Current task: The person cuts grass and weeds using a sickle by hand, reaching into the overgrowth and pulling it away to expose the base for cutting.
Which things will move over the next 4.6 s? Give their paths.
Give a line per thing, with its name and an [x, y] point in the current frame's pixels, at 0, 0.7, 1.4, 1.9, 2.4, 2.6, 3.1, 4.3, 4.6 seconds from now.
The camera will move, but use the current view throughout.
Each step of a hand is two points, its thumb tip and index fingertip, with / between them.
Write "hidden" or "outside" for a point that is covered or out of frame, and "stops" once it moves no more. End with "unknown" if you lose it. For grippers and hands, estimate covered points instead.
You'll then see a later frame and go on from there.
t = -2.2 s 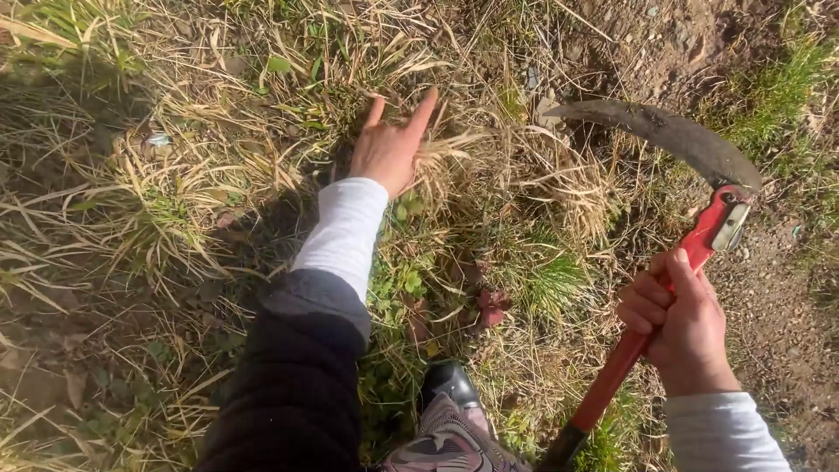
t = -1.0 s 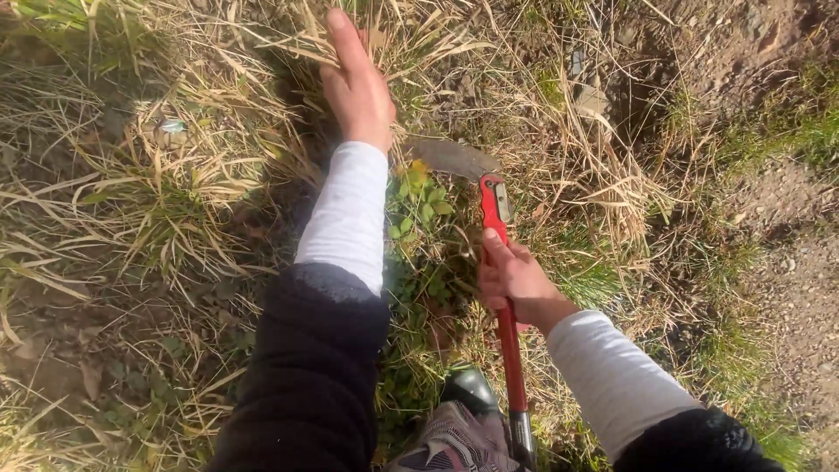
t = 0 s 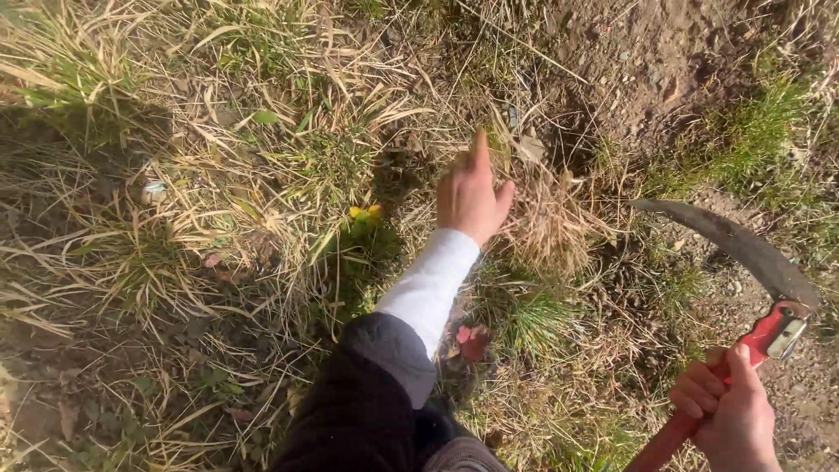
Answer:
red-handled sickle: [758, 341] [609, 263] [400, 179] [562, 250] [661, 290] [593, 269] [497, 258] [376, 269] [405, 284]
left hand: [509, 180]/[481, 125] [356, 105]/[319, 40] [302, 52]/[305, 37] [382, 62]/[406, 75] [404, 235]/[369, 190] [330, 256]/[277, 219] [286, 240]/[283, 221] [272, 288]/[277, 289] [283, 298]/[287, 296]
right hand: [728, 338]/[714, 367] [588, 277]/[577, 305] [394, 183]/[393, 208] [550, 267]/[548, 292] [640, 292]/[626, 324] [574, 278]/[567, 311] [489, 275]/[475, 298] [374, 279]/[383, 307] [400, 296]/[409, 321]

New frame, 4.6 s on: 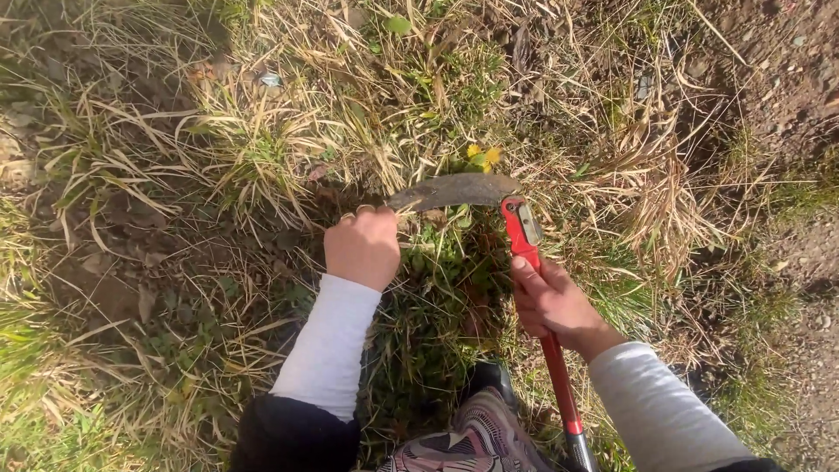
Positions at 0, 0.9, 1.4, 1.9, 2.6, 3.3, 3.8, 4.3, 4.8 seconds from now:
red-handled sickle: [523, 244] outside hidden hidden outside outside outside outside outside
left hand: [384, 231]/[383, 230] outside outside unknown
right hand: [514, 255]/[520, 284] outside outside unknown

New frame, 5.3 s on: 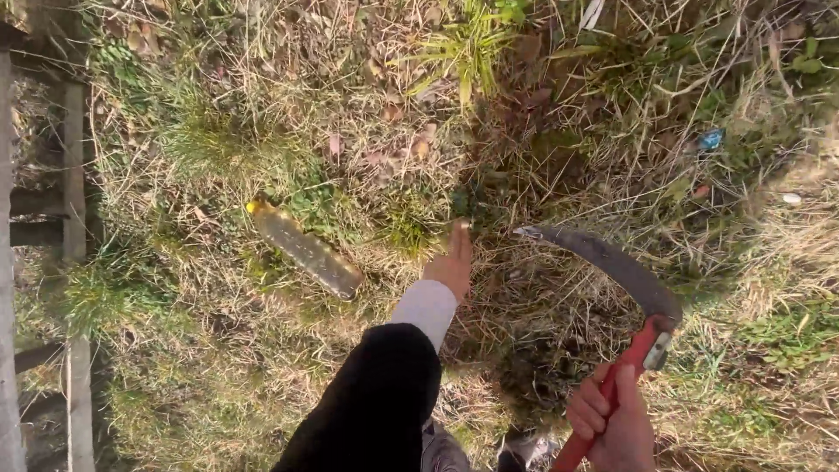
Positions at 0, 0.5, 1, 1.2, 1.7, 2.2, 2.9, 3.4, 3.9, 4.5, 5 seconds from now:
red-handled sickle: [640, 350] [559, 299] [496, 258] [472, 252] [535, 287] [534, 289] [459, 224] [432, 214] [543, 314] [542, 276] [465, 235]
left hand: [448, 288]/[464, 232] [415, 244]/[406, 230] [402, 250]/[401, 247] [403, 250]/[401, 247] [388, 291]/[394, 278] [419, 253]/[381, 228] [403, 255]/[400, 261] [409, 259]/[405, 260] [477, 337]/[481, 335] [399, 231]/[401, 195] [401, 219]/[393, 226]
right hand: [626, 363]/[597, 379] [545, 310]/[530, 327] [489, 269]/[480, 285] [463, 264]/[468, 279] [529, 305]/[533, 326] [520, 305]/[523, 328] [458, 238]/[465, 248] [438, 230]/[451, 232] [547, 335]/[563, 345] [521, 293]/[524, 316] [459, 248]/[457, 264]

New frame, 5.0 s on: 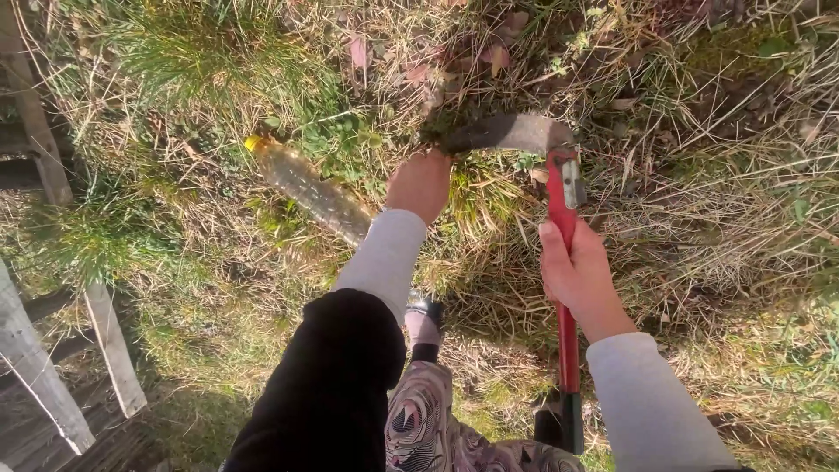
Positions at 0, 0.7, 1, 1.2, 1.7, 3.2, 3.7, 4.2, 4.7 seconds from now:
red-handled sickle: [561, 203] [625, 296] [454, 276] [401, 305] outside hidden hidden outside outside
left hand: [449, 166]/[437, 173] [302, 299]/[329, 273] [209, 301]/[219, 301] [191, 391]/[190, 386] outside outside outside outside/[19, 403] outside/[6, 310]
right hand: [550, 223]/[545, 246] [588, 331]/[585, 380] [417, 341]/[395, 400] [368, 376]/[354, 421] outside unknown

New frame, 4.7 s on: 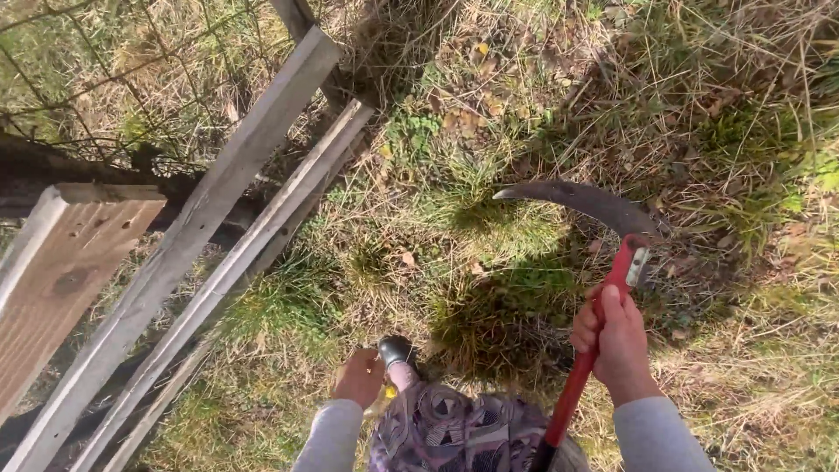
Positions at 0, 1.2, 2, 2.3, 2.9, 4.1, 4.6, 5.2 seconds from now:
red-handled sickle: [619, 275] [586, 256] [532, 244] [550, 247] [514, 247] [496, 286] [537, 288] [525, 274]
left hand: [381, 359]/[376, 354] [467, 226]/[466, 214] [473, 216]/[456, 208] [494, 206]/[454, 178] [449, 175]/[466, 173] [450, 190]/[461, 186] [459, 270]/[447, 263] [445, 231]/[445, 214]
right hand: [605, 285]/[589, 297] [585, 261]/[568, 265] [529, 250]/[518, 253] [544, 253]/[532, 254] [505, 253]/[498, 257] [485, 292]/[483, 303] [523, 292]/[517, 301] [512, 279]/[507, 294]

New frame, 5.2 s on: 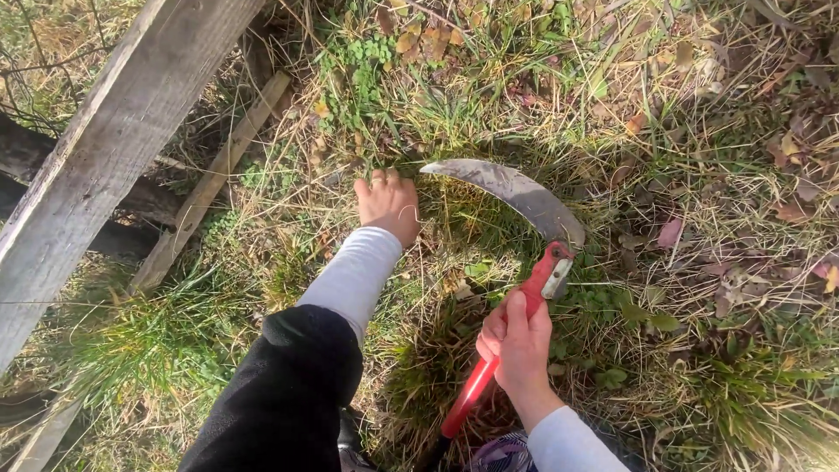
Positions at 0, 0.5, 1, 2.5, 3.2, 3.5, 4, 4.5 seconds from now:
red-handled sickle: [537, 281] [467, 259] [475, 276] [535, 278] [482, 259] [471, 309] [559, 296] [608, 239]
left hand: [400, 217]/[402, 192] [411, 209]/[408, 213] [418, 197]/[413, 208] [453, 214]/[448, 222] [456, 208]/[451, 211] [445, 228]/[448, 229] [403, 360]/[380, 337] [492, 233]/[457, 243]
right hand: [513, 290]/[504, 321] [449, 268]/[441, 275] [453, 289]/[450, 291] [514, 284]/[510, 298] [469, 268]/[461, 274] [456, 318]/[448, 329] [535, 299]/[525, 323] [592, 250]/[572, 262]

